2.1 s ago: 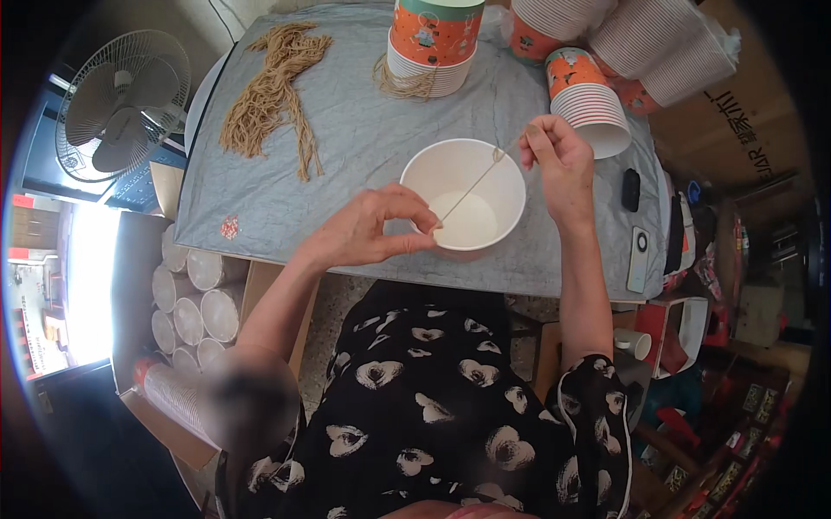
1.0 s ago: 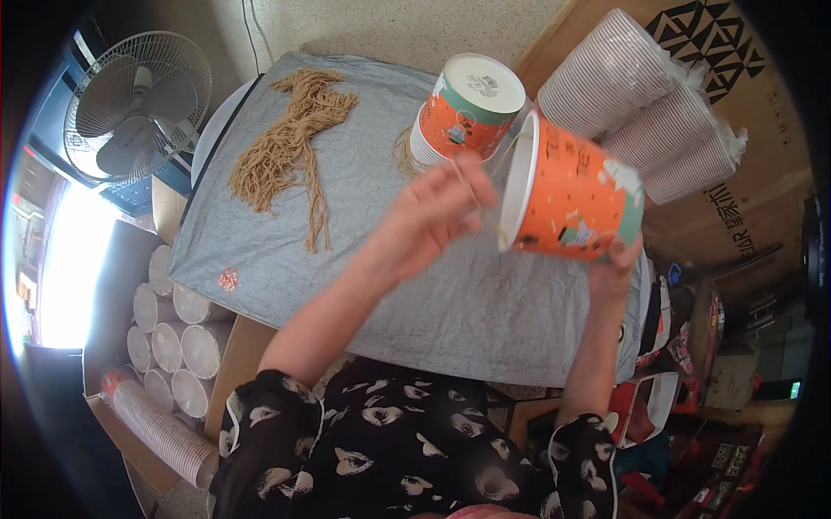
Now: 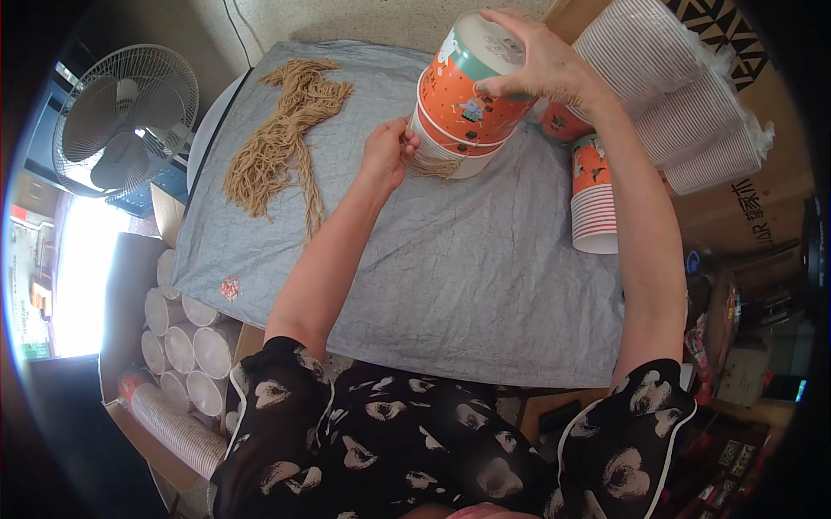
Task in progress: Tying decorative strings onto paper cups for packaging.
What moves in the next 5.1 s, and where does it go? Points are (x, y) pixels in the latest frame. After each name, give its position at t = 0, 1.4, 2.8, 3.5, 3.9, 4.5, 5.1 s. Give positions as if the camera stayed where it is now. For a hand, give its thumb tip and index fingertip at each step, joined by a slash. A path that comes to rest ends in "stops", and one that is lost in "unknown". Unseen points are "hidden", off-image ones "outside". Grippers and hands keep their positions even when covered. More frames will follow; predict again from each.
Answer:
orange printed paper cup: (473, 80) (465, 92) (467, 92) (467, 105) stops
orange printed paper cup: (597, 244) (597, 244) (597, 244) (597, 244) (597, 244) (603, 238) (568, 303)
left hand: (402, 119)/(405, 125) (441, 161)/(429, 147) (411, 150)/(409, 146) (403, 179)/(400, 181) (565, 246)/(563, 239) (573, 232)/(570, 227) (506, 293)/(498, 287)
right hand: (486, 86)/(487, 15) (464, 105)/(479, 31) (463, 111)/(477, 38) (533, 154)/(550, 135) (634, 256)/(642, 252) (618, 248)/(622, 249) (578, 356)/(616, 287)

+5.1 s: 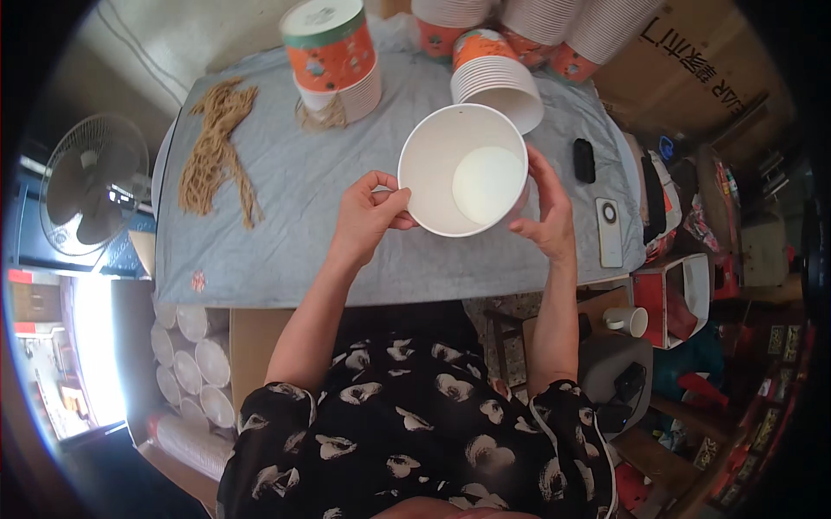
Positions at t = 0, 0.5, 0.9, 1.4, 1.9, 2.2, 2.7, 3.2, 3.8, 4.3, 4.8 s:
orange printed paper cup: (464, 170) (410, 216) (397, 226) (400, 222) (395, 222) (394, 229) (370, 236) (363, 233) (365, 231) (364, 232) (378, 234)
left hand: (408, 190)/(403, 190) (366, 247)/(357, 230) (359, 258)/(366, 249) (354, 257)/(360, 239) (351, 256)/(360, 238) (344, 251)/(353, 232) (341, 244)/(350, 228) (340, 239)/(349, 229) (345, 228)/(350, 232) (324, 232)/(332, 222) (209, 260)/(218, 255)
right hand: (505, 225)/(527, 145) (448, 213)/(458, 177) (447, 261)/(447, 206) outside outside (436, 425)/(449, 429) (365, 261)/(377, 189) (365, 262)/(370, 194) (363, 262)/(368, 194) (361, 255)/(374, 189) (377, 233)/(399, 168)

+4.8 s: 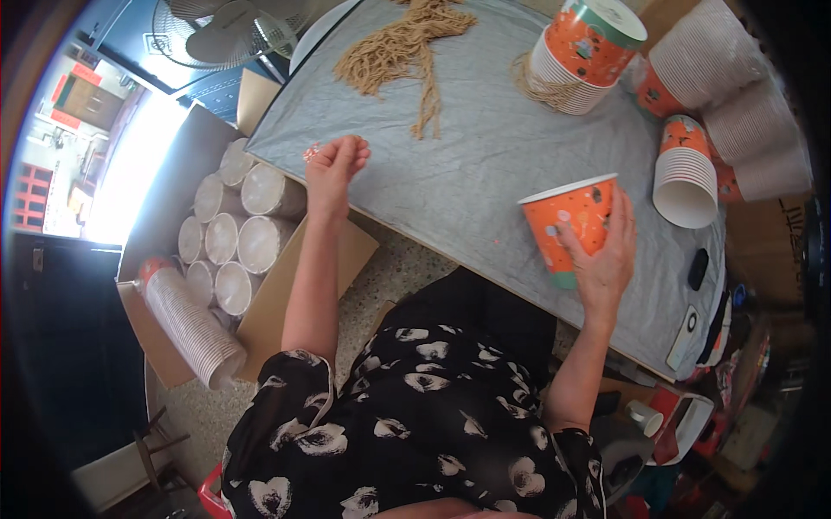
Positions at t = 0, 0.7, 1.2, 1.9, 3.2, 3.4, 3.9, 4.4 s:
orange printed paper cup: (571, 227) (597, 230) (582, 231) (555, 155) stops
piece of jute string: hidden hidden hidden hidden (556, 230) (543, 229) (520, 272) (508, 264)
left hand: (351, 139)/(361, 139) (452, 220)/(454, 212) (496, 243)/(492, 238) (330, 155)/(333, 146) (446, 206)/(446, 208) (486, 254)/(487, 254) (508, 274)/(509, 267) (501, 260)/(500, 263)
right hand: (564, 225)/(619, 186) (611, 225)/(655, 203) (609, 215)/(623, 196) (563, 222)/(592, 202) (556, 236)/(558, 231) (549, 242)/(548, 229) (526, 277)/(527, 278) (521, 279)/(521, 272)

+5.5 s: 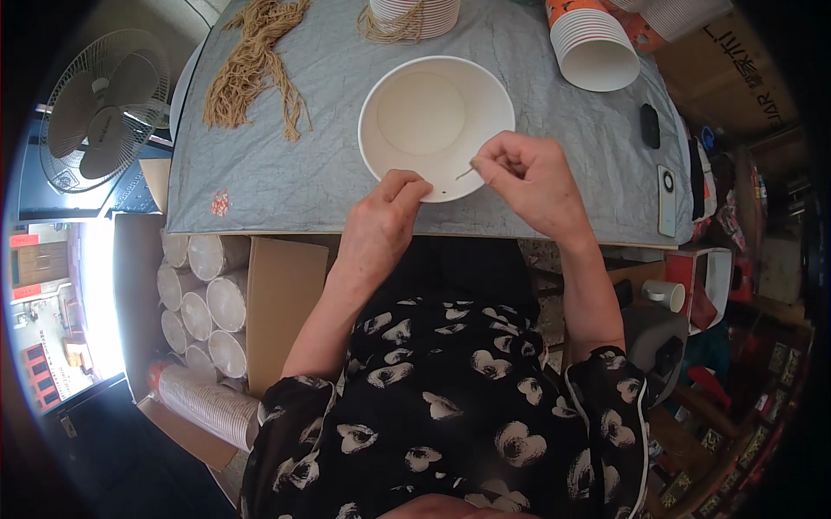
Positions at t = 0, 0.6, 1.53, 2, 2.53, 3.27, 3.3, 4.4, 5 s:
orange printed paper cup: (436, 128) (446, 138) (411, 114) (412, 112) (400, 103) stops
piece of jute string: (466, 173) (453, 194) (453, 165) (453, 167) (479, 185) (489, 166) (489, 167) (461, 165) (458, 161)
left hand: (416, 201)/(427, 190) (419, 211)/(430, 199) (421, 181)/(438, 167) (416, 178)/(428, 164) (477, 164)/(480, 166) (472, 171)/(472, 178) (470, 172)/(470, 177) (439, 169)/(437, 161) (444, 171)/(443, 165)
right hand: (481, 161)/(485, 166) (465, 180)/(472, 187) (468, 177)/(464, 171) (448, 189)/(450, 189) (489, 201)/(489, 195) (507, 161)/(499, 162) (507, 161)/(498, 162) (483, 160)/(475, 159) (459, 183)/(462, 169)

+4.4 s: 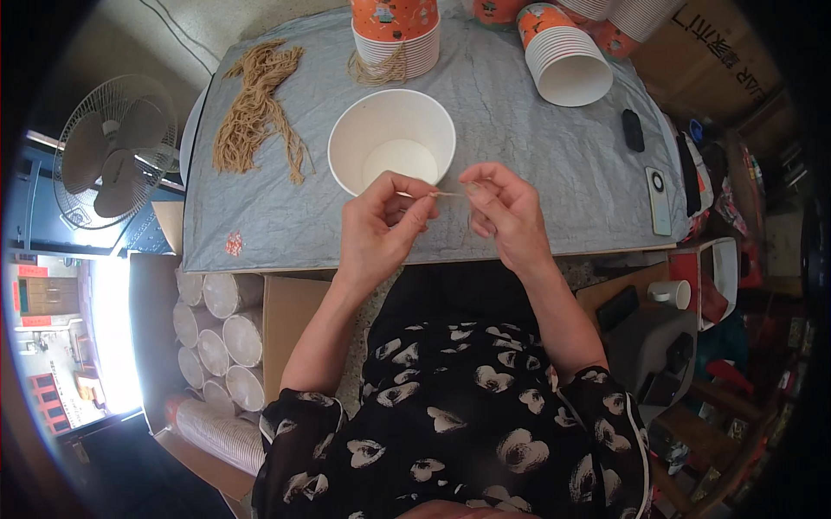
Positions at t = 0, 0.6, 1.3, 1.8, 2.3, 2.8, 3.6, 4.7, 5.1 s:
piece of jute string: (449, 195) (447, 191) (446, 203) (453, 208) (451, 208) (443, 218) (451, 217) stops
left hand: (430, 200)/(427, 193) (435, 201)/(434, 196) (435, 203)/(437, 196) (445, 212)/(447, 206) (443, 215)/(445, 209) (438, 223)/(435, 219) (440, 218)/(441, 210) (438, 219)/(438, 212) (432, 212)/(433, 204)
right hand: (469, 188)/(462, 187) (450, 211)/(451, 197) (454, 209)/(455, 206) (461, 205)/(456, 206) (455, 202)/(449, 200) (452, 220)/(451, 218) (457, 212)/(452, 212) (452, 214)/(449, 215) (463, 206)/(458, 210)

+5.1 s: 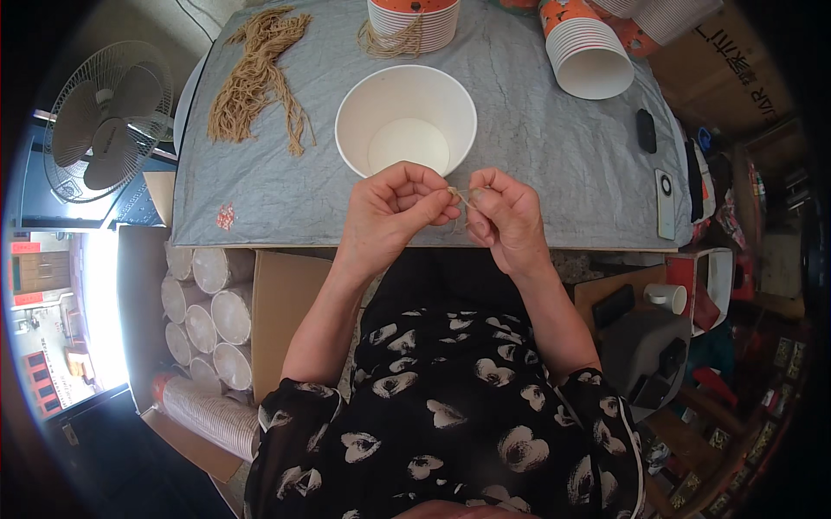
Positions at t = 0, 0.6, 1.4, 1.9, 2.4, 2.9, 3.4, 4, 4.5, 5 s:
piece of jute string: (460, 196) (459, 188) (457, 191) (462, 188) (461, 179) (456, 174) (470, 182) (461, 178) (465, 185) (490, 172)
left hand: (444, 194)/(444, 186) (445, 190)/(447, 177) (447, 191)/(450, 188) (447, 188)/(452, 184) (443, 183)/(447, 181) (446, 185)/(450, 180) (459, 190)/(460, 187) (453, 181)/(454, 181) (447, 182)/(449, 182) (471, 164)/(480, 169)
right hand: (476, 190)/(470, 194) (467, 200)/(476, 192) (466, 194)/(472, 187) (468, 189)/(473, 185) (487, 186)/(490, 179) (494, 176)/(492, 153) (477, 183)/(478, 176) (472, 178)/(464, 172) (491, 194)/(488, 190) (514, 169)/(507, 178)

